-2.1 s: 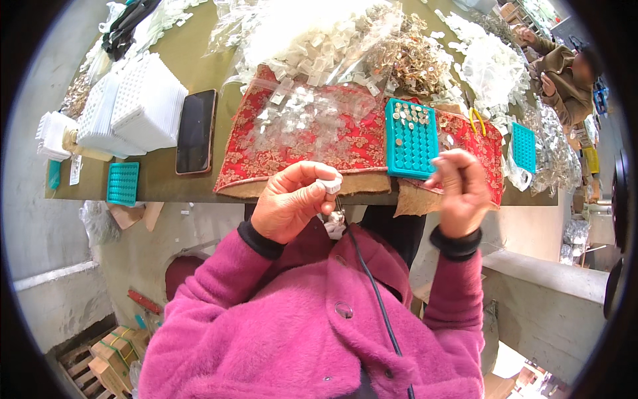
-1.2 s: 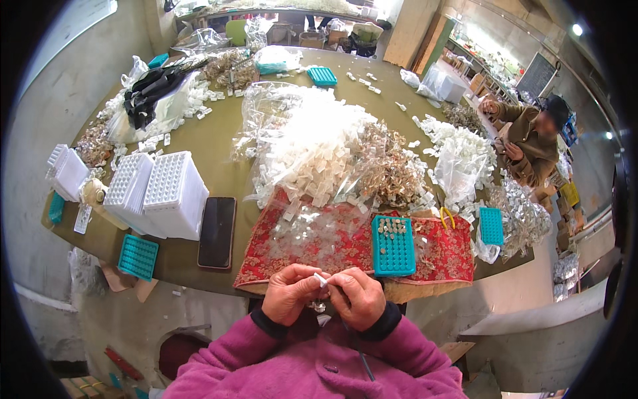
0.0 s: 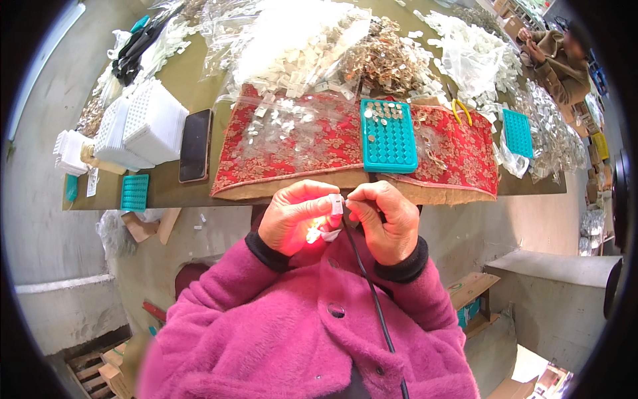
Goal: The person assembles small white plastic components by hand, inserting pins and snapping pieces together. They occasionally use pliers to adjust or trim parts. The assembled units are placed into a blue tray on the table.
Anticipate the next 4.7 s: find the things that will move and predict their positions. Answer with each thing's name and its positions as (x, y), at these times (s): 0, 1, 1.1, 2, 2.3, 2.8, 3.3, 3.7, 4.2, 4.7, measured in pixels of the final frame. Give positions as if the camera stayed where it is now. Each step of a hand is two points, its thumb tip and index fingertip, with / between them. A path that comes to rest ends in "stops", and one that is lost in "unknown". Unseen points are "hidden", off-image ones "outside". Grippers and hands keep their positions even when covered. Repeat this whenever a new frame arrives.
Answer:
white plastic battery case with LED wire: (336, 205) (325, 213) (327, 214) hidden hidden hidden hidden hidden hidden hidden
small coiled copper LED wire: (431, 156) (431, 156) (431, 156) (428, 146) (455, 137) (326, 170) (325, 178) (325, 180) (336, 184) (334, 182)
left hand: (324, 200)/(333, 188) (317, 209)/(327, 199) (316, 209)/(327, 199) (261, 54)/(253, 39) (326, 140)/(328, 134) (327, 177)/(330, 164) (320, 189)/(325, 178) (322, 193)/(316, 178) (329, 198)/(322, 182) (328, 194)/(323, 181)
right hand: (354, 202)/(354, 197) (338, 213)/(340, 208) (339, 214)/(341, 208) (427, 152)/(432, 146) (450, 139)/(454, 138) (339, 178)/(337, 166) (333, 184)/(334, 172) (338, 183)/(339, 173) (337, 190)/(338, 181) (338, 190)/(336, 181)

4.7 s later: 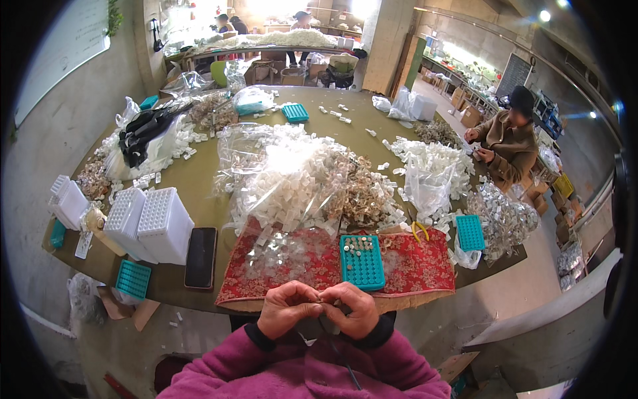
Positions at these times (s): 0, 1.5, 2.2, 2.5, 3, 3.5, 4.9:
white hinged plastic battery case: hidden hidden hidden (259, 261) (308, 294) (303, 296) (306, 299)
small coiled copper LED wire: (329, 301) (398, 270) (391, 274) (393, 273) (321, 294) (315, 295) (321, 299)
left hand: (318, 309)/(314, 299) (262, 239)/(259, 230) (265, 237)/(264, 229) (266, 259)/(267, 253) (320, 300)/(316, 280) (310, 300)/(308, 286) (315, 306)/(318, 291)
right hand: (325, 306)/(325, 299) (399, 274)/(401, 270) (391, 276)/(394, 274) (394, 274)/(396, 272) (326, 295)/(325, 289) (320, 300)/(320, 292) (325, 308)/(323, 300)

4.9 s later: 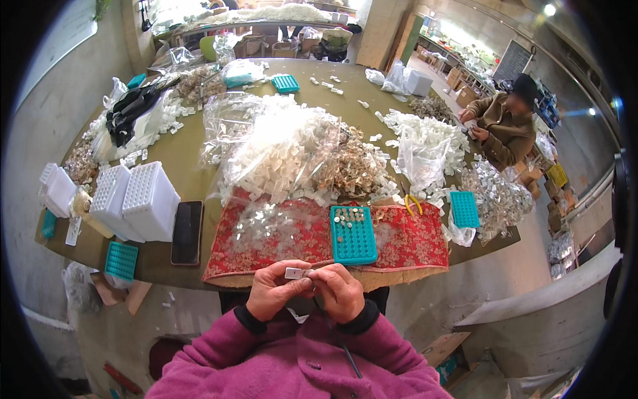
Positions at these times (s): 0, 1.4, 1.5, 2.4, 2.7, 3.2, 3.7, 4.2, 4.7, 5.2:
white hinged plastic battery case: (295, 273) (299, 281) (301, 281) (295, 268) (303, 266) (307, 264) (318, 268) (316, 268) (318, 268) (315, 273)
small coiled copper LED wire: (310, 273) (323, 289) (325, 288) (313, 280) (319, 282) (326, 278) (325, 280) (325, 283) (323, 287) (321, 291)
silver button cell batteries: hidden hidden hidden (357, 221) (358, 225) (350, 240) (340, 258) (329, 277) (329, 281) (323, 284)
left hand: (304, 281)/(308, 265) (300, 285)/(309, 278) (301, 284)/(310, 277) (299, 276)/(304, 268) (307, 276)/(313, 265) (311, 273)/(316, 264) (318, 282)/(319, 267) (319, 283)/(322, 269) stops
right hand: (315, 283)/(313, 275) (316, 293)/(315, 292) (315, 294)/(317, 291) (360, 231)/(357, 222) (361, 229)/(361, 224) (336, 265)/(336, 265) (324, 270)/(323, 273) (335, 278)/(333, 271) (333, 284)/(332, 275) (328, 288)/(327, 279)

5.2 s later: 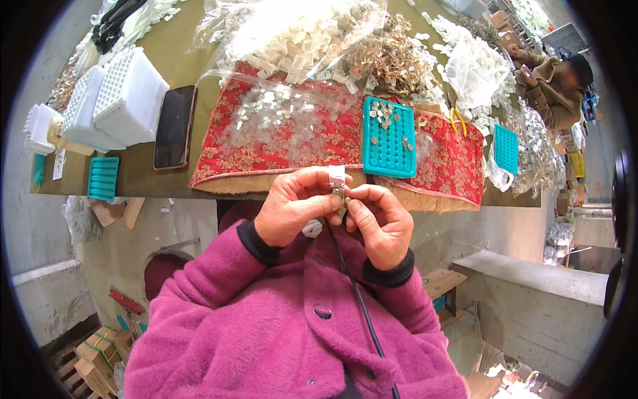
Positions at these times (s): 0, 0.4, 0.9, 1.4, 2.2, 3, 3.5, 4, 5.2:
white hinged plastic battery case: (338, 181) (336, 181) (345, 198) (334, 189) (332, 188) (317, 195) (316, 197) (333, 189) (323, 175)
small coiled copper LED wire: (343, 206) (343, 209) (340, 212) (337, 216) (335, 213) (329, 215) (327, 215) (334, 204) (331, 189)
silver button cell batteries: (347, 198) (347, 199) (342, 200) (336, 202) (333, 201) (318, 201) (325, 200) (332, 199) (326, 185)
left hand: (336, 200)/(345, 182) (336, 201)/(344, 186) (329, 211)/(336, 191) (326, 213)/(333, 193) (326, 209)/(337, 194) (318, 207)/(328, 195) (319, 207)/(330, 198) (332, 212)/(342, 190) (326, 201)/(329, 172)
right hand: (352, 204)/(352, 191) (352, 204)/(352, 191) (364, 193)/(355, 189) (345, 209)/(347, 199) (348, 206)/(348, 196) (341, 217)/(341, 204) (337, 216)/(336, 204) (343, 211)/(346, 200) (336, 193)/(331, 192)

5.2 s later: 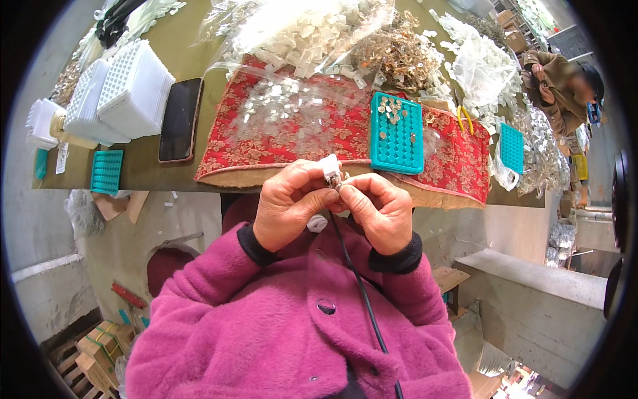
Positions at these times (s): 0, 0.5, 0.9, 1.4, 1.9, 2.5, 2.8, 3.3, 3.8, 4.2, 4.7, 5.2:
white hinged plastic battery case: (331, 170) (333, 185) (330, 187) (330, 187) (331, 201) (323, 190) (276, 159) (276, 160) (297, 156) (310, 146) (312, 153) (327, 146)
small coiled copper LED wire: (339, 184) hidden hidden hidden hidden hidden (290, 162) (283, 184) (302, 185) (304, 186) (297, 183) hidden
tiny clear plastic tab: hidden hidden hidden hidden hidden hidden hidden (321, 123) (326, 128) (327, 132) (319, 146) (332, 144)
left hand: (334, 195)/(337, 166) (328, 207)/(339, 189) (335, 206)/(338, 188) (328, 198)/(333, 174) (325, 208)/(329, 190) (327, 201)/(332, 180) (276, 170)/(268, 157) (271, 165)/(273, 149) (295, 156)/(292, 141) (300, 147)/(304, 133) (299, 152)/(310, 134) (321, 149)/(326, 136)
right hand: (344, 188)/(339, 186) (338, 198)/(341, 213) (343, 192)/(342, 178) (339, 193)/(331, 207) (341, 201)/(337, 213) (334, 191)/(327, 203) (345, 151)/(348, 139) (325, 129)/(328, 124) (333, 133)/(334, 127) (335, 135)/(335, 130) (330, 154)/(327, 144) (345, 156)/(339, 144)

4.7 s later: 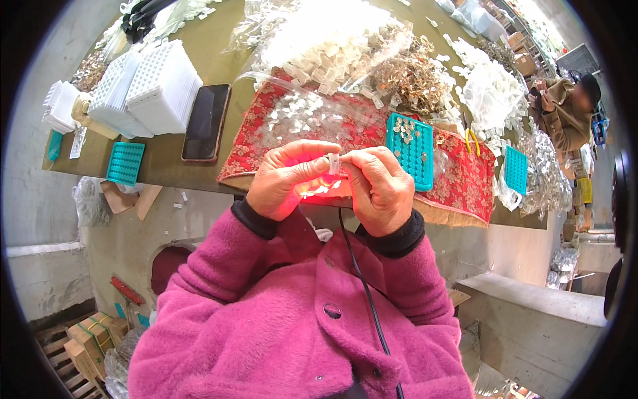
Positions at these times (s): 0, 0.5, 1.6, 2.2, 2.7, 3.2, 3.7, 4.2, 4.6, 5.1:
white hinged plastic battery case: (333, 165) (347, 159) (320, 140) hidden hidden hidden hidden hidden hidden hidden
small coiled copper LED wire: (317, 191) hidden (320, 174) hidden hidden hidden hidden hidden hidden hidden
small coiled copper LED wire: hidden hidden hidden hidden hidden (434, 135) (402, 150) (355, 183) (349, 183) (349, 193)
left hand: (322, 162)/(332, 147) (341, 162)/(346, 150) (304, 133)/(326, 124) outside (387, 203)/(392, 201) (402, 284)/(417, 281) (365, 181)/(371, 155) (352, 185)/(350, 173) (348, 197)/(343, 180) (346, 206)/(340, 192)
right hand: (349, 167)/(348, 157) (362, 170)/(358, 158) (361, 153)/(361, 136) (356, 162)/(348, 148) (389, 154)/(389, 145) (430, 142)/(432, 139) (419, 168)/(417, 167) (356, 193)/(362, 171) (357, 195)/(358, 185) (362, 195)/(360, 188)

